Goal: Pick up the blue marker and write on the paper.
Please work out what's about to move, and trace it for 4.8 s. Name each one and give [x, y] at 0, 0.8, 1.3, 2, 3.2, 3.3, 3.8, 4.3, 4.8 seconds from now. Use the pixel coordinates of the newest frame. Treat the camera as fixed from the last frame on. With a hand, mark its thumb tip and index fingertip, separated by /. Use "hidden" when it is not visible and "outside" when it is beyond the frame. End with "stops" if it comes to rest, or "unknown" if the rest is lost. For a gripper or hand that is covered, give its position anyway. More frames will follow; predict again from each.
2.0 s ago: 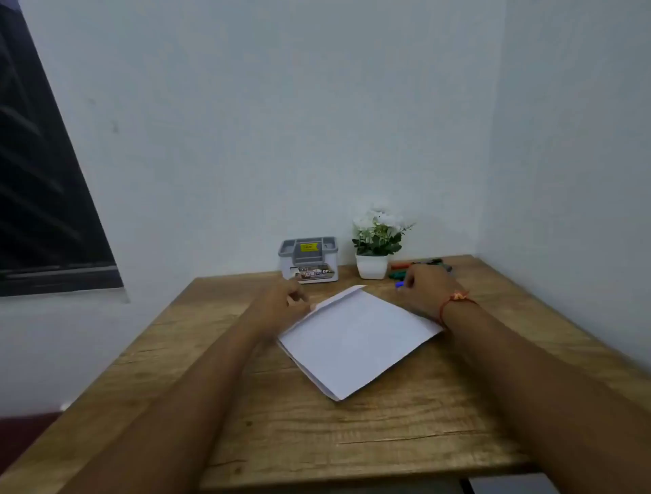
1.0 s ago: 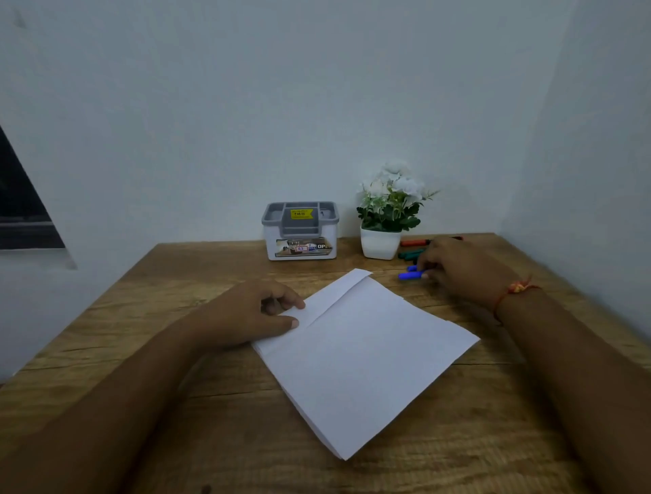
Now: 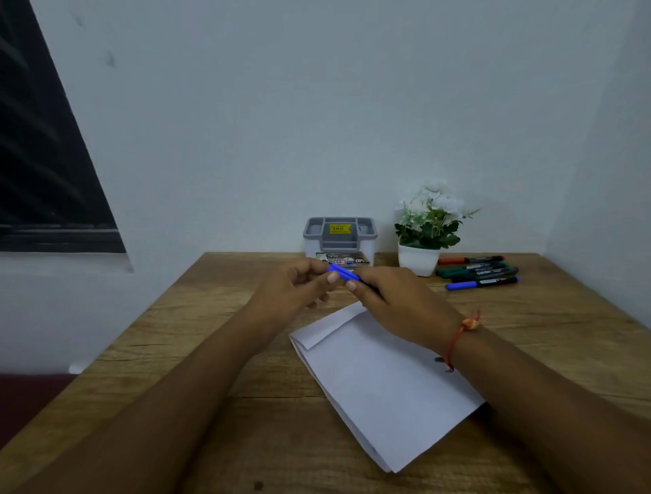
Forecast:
black-barrelled blue marker with green end: [367, 287] [358, 300] [351, 317] [337, 307] [360, 305] [357, 309] [350, 311] [344, 312] [345, 309]
blue marker cap: [343, 272] [303, 292] [307, 310] stops
left hand: [336, 276]/[339, 276] [303, 292]/[299, 287] [307, 314]/[302, 298] [310, 355]/[324, 331] [293, 344]/[310, 328] [293, 345]/[310, 329] [292, 341]/[310, 329] stops
right hand: [348, 281]/[361, 298] [338, 324]/[349, 309] [338, 325]/[337, 314] [341, 307]/[326, 293] [324, 323]/[320, 323] [321, 326]/[313, 324] [315, 329]/[311, 331] [309, 329]/[309, 332] [310, 326]/[309, 332]

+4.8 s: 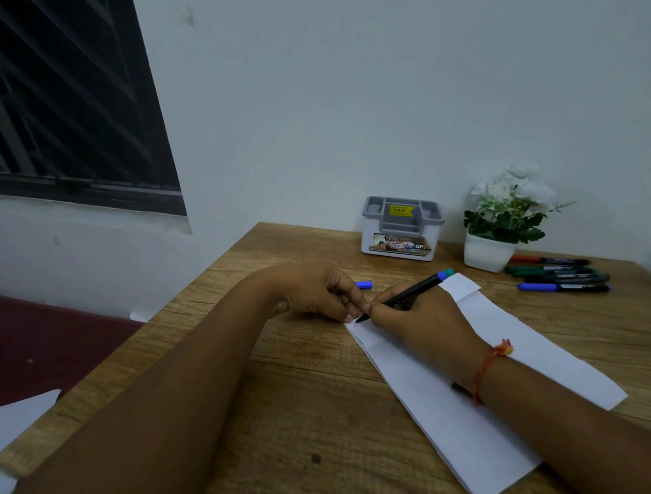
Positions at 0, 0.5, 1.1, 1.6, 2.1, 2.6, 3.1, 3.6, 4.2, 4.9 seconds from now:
black-barrelled blue marker with green end: [409, 293] [408, 294] [408, 293] [410, 294] [413, 293] [413, 292] [415, 291] [417, 291] [418, 289] [432, 281]
right hand: [369, 306]/[367, 312] [371, 308]/[369, 316] [373, 307]/[370, 315] [373, 307]/[369, 314] [376, 307]/[374, 314] [378, 307]/[376, 315] [379, 305]/[378, 313] [382, 307]/[381, 312] [383, 304]/[382, 311] [391, 285]/[400, 294]

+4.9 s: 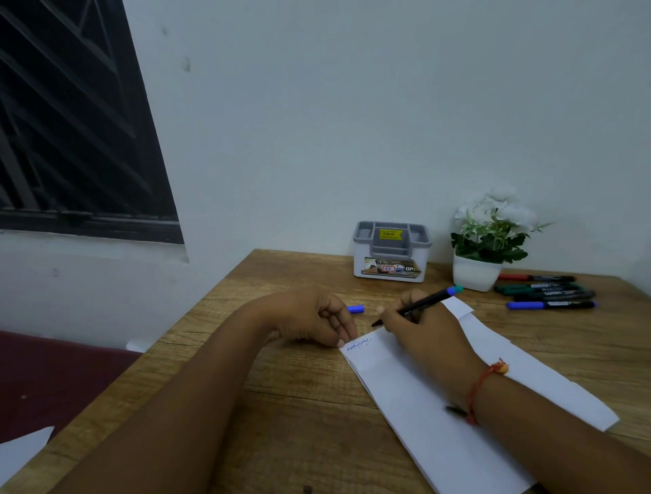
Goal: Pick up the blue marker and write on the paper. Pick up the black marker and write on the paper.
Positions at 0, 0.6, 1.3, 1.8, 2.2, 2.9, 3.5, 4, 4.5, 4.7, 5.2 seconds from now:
black-barrelled blue marker with green end: [419, 305] [418, 306] [413, 306] [406, 305] [410, 302] [356, 225] [363, 236] stops
blue marker cap: [355, 309] [348, 303] [352, 301] [365, 307] [369, 302] [340, 211] [363, 226] stops
blue marker cap: [525, 306] [525, 306] [525, 306] [525, 306] [525, 306] [525, 306] [525, 306] [525, 306] [525, 306] [513, 305] [507, 310]
left hand: [337, 343]/[353, 334] [345, 307]/[350, 297] [353, 310]/[356, 297] [363, 316]/[367, 302] [367, 309]/[370, 297] [341, 216]/[337, 197] [366, 266]/[363, 252] [368, 351]/[380, 330] [369, 353]/[387, 332] stops
right hand: [381, 309]/[389, 318] [389, 298]/[391, 303] [402, 293]/[386, 298] [392, 289]/[388, 307] [399, 282]/[388, 310] [388, 293]/[383, 306] [391, 293]/[385, 307] [408, 317]/[399, 301] [472, 292]/[466, 287] [528, 310]/[512, 300] [523, 308]/[513, 295]

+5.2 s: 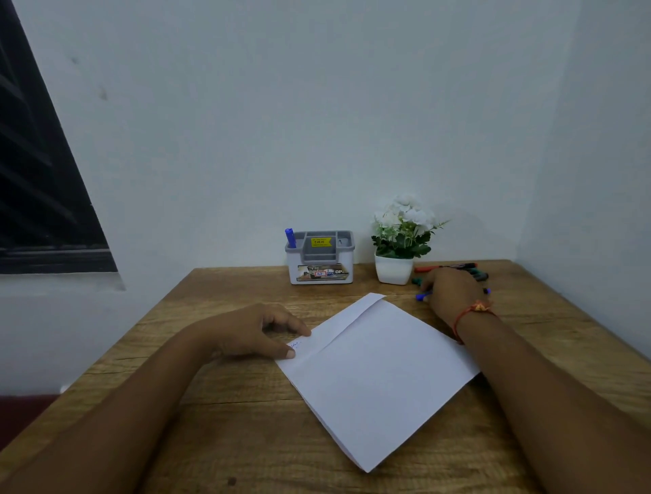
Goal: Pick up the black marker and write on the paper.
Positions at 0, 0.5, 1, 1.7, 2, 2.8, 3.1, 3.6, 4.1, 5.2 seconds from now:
black-barrelled blue marker with blue end: [458, 293] [410, 298] [346, 304] [352, 302] [349, 305] [350, 304] [347, 307] [339, 300] [336, 304] [333, 304]
blue marker cap: [421, 297] [383, 258] [322, 290] [313, 313] [313, 313] [287, 315] stops
left hand: [297, 352]/[314, 333] [297, 353]/[313, 333] [298, 352]/[314, 332] [306, 316]/[307, 305] [306, 317]/[310, 307] [285, 319]/[281, 312] [288, 321]/[284, 305] [289, 360]/[302, 331] [289, 359]/[302, 332] [292, 355]/[304, 330]
right hand: [431, 294]/[425, 284] [393, 257]/[387, 255] [320, 302]/[306, 285] [318, 301]/[310, 310] [318, 293]/[308, 306] [329, 281]/[313, 306] [317, 298]/[310, 309] [313, 310]/[310, 327] [312, 322]/[310, 326] [308, 323]/[314, 337]

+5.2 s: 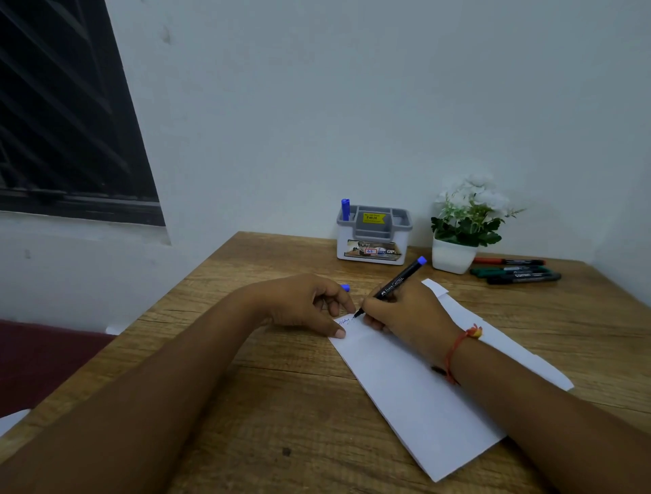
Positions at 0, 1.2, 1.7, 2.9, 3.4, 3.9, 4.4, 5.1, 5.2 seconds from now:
black-barrelled blue marker with blue end: [394, 284] [395, 283] [397, 283] [403, 282] [402, 288] [401, 283] [403, 279] stops
right hand: [363, 301]/[367, 316] [369, 304]/[373, 318] [371, 303]/[377, 318] [374, 298]/[375, 306] [373, 300]/[371, 304] [371, 300]/[378, 306] [376, 300]/[377, 311] stops

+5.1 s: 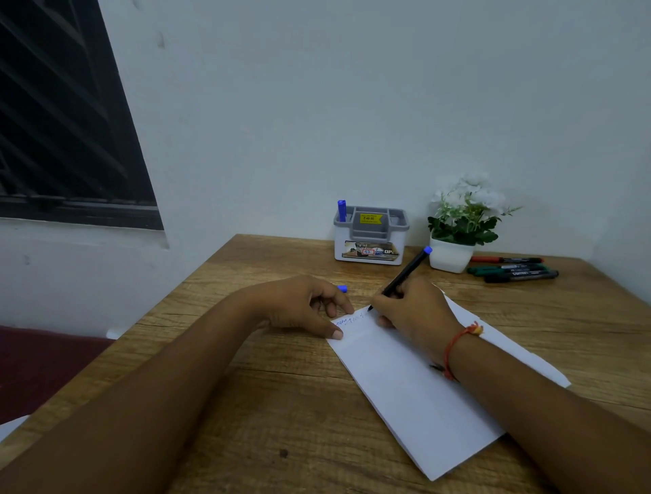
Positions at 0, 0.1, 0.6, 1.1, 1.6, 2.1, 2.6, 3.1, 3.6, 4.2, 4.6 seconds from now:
black-barrelled blue marker with blue end: [403, 276] [403, 276] [404, 276] [410, 276] [409, 282] [417, 277] [403, 282] [404, 276] [393, 279] [402, 270] [357, 218]
blue marker cap: [342, 289] [342, 289] [342, 289] [342, 289] [342, 289] [342, 289] [331, 293] [339, 280] [348, 282] [365, 272] [337, 216]
left hand: [342, 333]/[354, 309] [342, 334]/[354, 310] [342, 334]/[355, 310] [342, 333]/[354, 310] [342, 333]/[354, 311] [343, 334]/[353, 312] [326, 292]/[330, 285] [331, 283]/[336, 276] [340, 287]/[345, 279] [355, 275]/[360, 266] [331, 218]/[333, 207]
right hand: [378, 298]/[377, 306] [376, 298]/[377, 307] [378, 296]/[377, 302] [383, 291]/[381, 297] [379, 294]/[382, 300] [388, 285]/[385, 288] [389, 270]/[381, 275] [393, 263]/[386, 270] [386, 261]/[381, 271] [402, 245]/[379, 275] [401, 250]/[374, 286]

